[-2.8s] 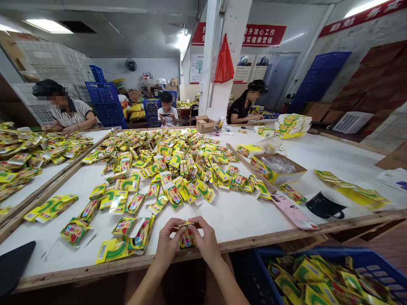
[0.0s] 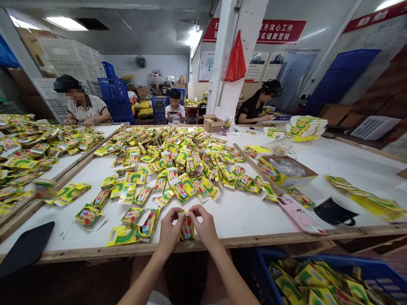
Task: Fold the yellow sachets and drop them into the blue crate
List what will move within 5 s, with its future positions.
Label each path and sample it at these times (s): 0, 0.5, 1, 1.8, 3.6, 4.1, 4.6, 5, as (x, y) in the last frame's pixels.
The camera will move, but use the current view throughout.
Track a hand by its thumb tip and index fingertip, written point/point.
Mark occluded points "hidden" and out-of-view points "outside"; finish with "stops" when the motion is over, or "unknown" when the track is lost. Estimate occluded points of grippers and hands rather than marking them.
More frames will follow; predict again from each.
yellow sachet: (186, 228) (198, 226) hidden hidden hidden hidden hidden hidden
yellow sachet: (132, 215) (132, 215) (133, 218) (189, 225) (300, 276) hidden hidden hidden
yellow sachet: (149, 223) (149, 223) (149, 223) (149, 223) (149, 223) (149, 223) (149, 223) (160, 215)
left hand: (185, 213)/(185, 212) (177, 221)/(182, 211) (144, 213)/(146, 196) (187, 216)/(189, 212) unknown
right hand: (190, 211)/(189, 212) (206, 219)/(203, 218) (263, 245)/(262, 243) (196, 212)/(193, 210) (318, 273)/(319, 269) outside (205, 222)/(204, 219) (185, 223)/(184, 220)

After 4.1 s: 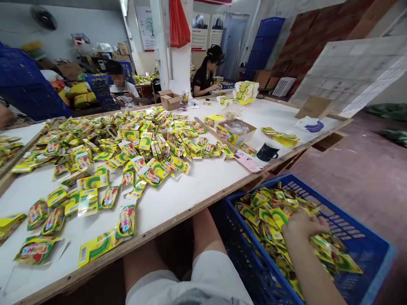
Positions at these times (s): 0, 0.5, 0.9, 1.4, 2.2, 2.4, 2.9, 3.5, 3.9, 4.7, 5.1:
yellow sachet: (127, 220) (127, 220) (136, 210) (164, 208) (164, 208) (164, 208) (164, 208) (164, 211) (247, 183) hidden hidden
yellow sachet: hidden hidden hidden (125, 219) (125, 219) (125, 219) (125, 219) (125, 219) (127, 210) (167, 203) (161, 209)
right hand: (301, 199)/(303, 201) (181, 198)/(180, 195) (163, 206)/(162, 204) (167, 195)/(165, 197) (163, 192)/(162, 195) (163, 192)/(161, 195) (163, 190)/(162, 193) (162, 199)/(162, 199) (246, 183)/(246, 180) (170, 197)/(168, 200) (168, 198)/(168, 191)

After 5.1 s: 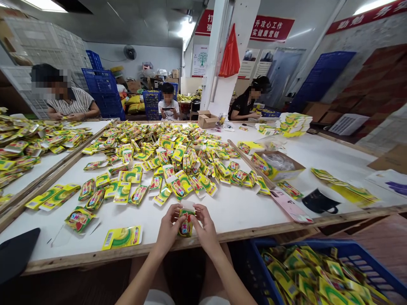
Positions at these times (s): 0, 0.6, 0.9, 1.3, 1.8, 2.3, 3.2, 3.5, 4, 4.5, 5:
yellow sachet: (186, 224) (183, 226) (183, 224) (183, 227) (321, 258) hidden hidden hidden hidden hidden hidden
yellow sachet: (123, 237) (123, 237) (123, 237) (123, 237) (127, 236) (186, 217) (182, 224) (181, 226) (182, 225) hidden hidden
yellow sachet: (163, 197) (163, 197) (163, 197) (163, 197) (163, 197) (163, 197) (163, 197) (163, 197) (163, 197) (163, 193) (174, 236)
left hand: (185, 214)/(181, 206) (181, 212)/(183, 211) (182, 210)/(181, 207) (183, 214)/(184, 212) (125, 238)/(125, 228) (186, 230)/(188, 223) (178, 212)/(179, 206) (179, 212)/(180, 211) (178, 215)/(180, 212) (158, 201)/(163, 198) (177, 206)/(179, 203)
right hand: (193, 214)/(193, 207) (186, 211)/(183, 209) (185, 209)/(184, 209) (184, 212)/(182, 211) (302, 239)/(300, 239) (186, 216)/(186, 212) (187, 209)/(185, 205) (184, 211)/(182, 211) (183, 213)/(181, 212) unknown

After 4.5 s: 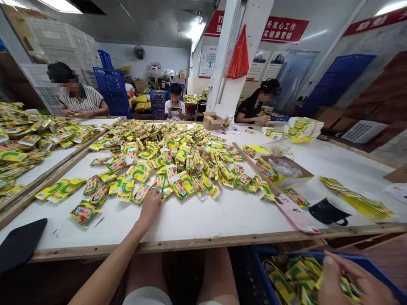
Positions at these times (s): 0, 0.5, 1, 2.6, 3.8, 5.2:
yellow sachet: (165, 192) (174, 236) (182, 226) hidden hidden hidden
yellow sachet: (141, 193) (141, 193) (141, 193) (145, 195) (186, 226) hidden
yellow sachet: (179, 188) (179, 188) (179, 188) (179, 188) (179, 188) (184, 197)
left hand: (160, 200)/(165, 198) (178, 206)/(181, 203) (179, 216)/(180, 212) (147, 198)/(139, 189) (182, 217)/(186, 208) (179, 194)/(176, 193)

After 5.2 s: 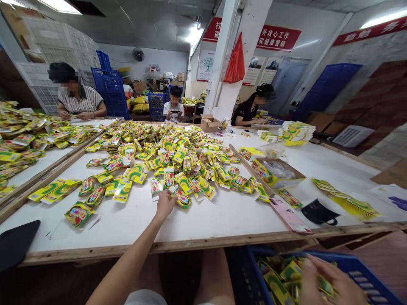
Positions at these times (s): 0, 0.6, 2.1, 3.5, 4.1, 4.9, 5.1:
yellow sachet: (181, 198) (193, 213) (184, 227) hidden hidden hidden hidden
yellow sachet: (156, 187) (156, 187) (156, 187) (155, 185) (182, 224) stops
left hand: (176, 195)/(173, 194) (178, 208)/(179, 205) (182, 217)/(184, 213) (159, 190)/(164, 184) (178, 215)/(175, 207) (182, 216)/(184, 212) (182, 216)/(183, 214)

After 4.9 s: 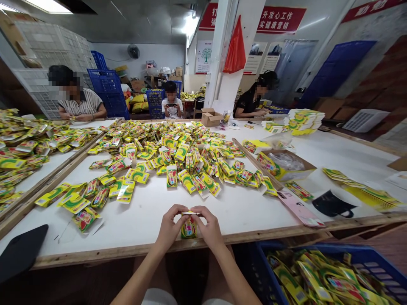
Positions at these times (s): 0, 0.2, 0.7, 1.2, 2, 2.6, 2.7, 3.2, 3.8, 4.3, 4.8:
yellow sachet: (188, 226) (188, 226) (187, 228) (316, 252) hidden hidden hidden hidden hidden hidden hidden
yellow sachet: (187, 181) (187, 181) (187, 181) (187, 181) (190, 224) (193, 223) (194, 227) (194, 225) (194, 228) (200, 227) hidden
yellow sachet: hidden hidden hidden (134, 194) (134, 194) (134, 194) (134, 194) (134, 194) (134, 194) (134, 194) (154, 196)
left hand: (187, 215)/(188, 211) (186, 215)/(187, 213) (186, 213)/(187, 213) (189, 191)/(181, 187) (187, 219)/(184, 207) (191, 216)/(191, 207) (191, 217)/(193, 212) (193, 212)/(194, 214) (192, 221)/(194, 215) (187, 219)/(189, 211) (152, 203)/(150, 188)
right hand: (194, 214)/(191, 212) (193, 212)/(190, 213) (191, 212)/(188, 212) (314, 247)/(317, 243) (194, 217)/(195, 206) (198, 212)/(197, 206) (197, 214)/(195, 212) (197, 209)/(196, 212) (197, 217)/(198, 217) (208, 219)/(210, 219) (250, 233)/(249, 229)

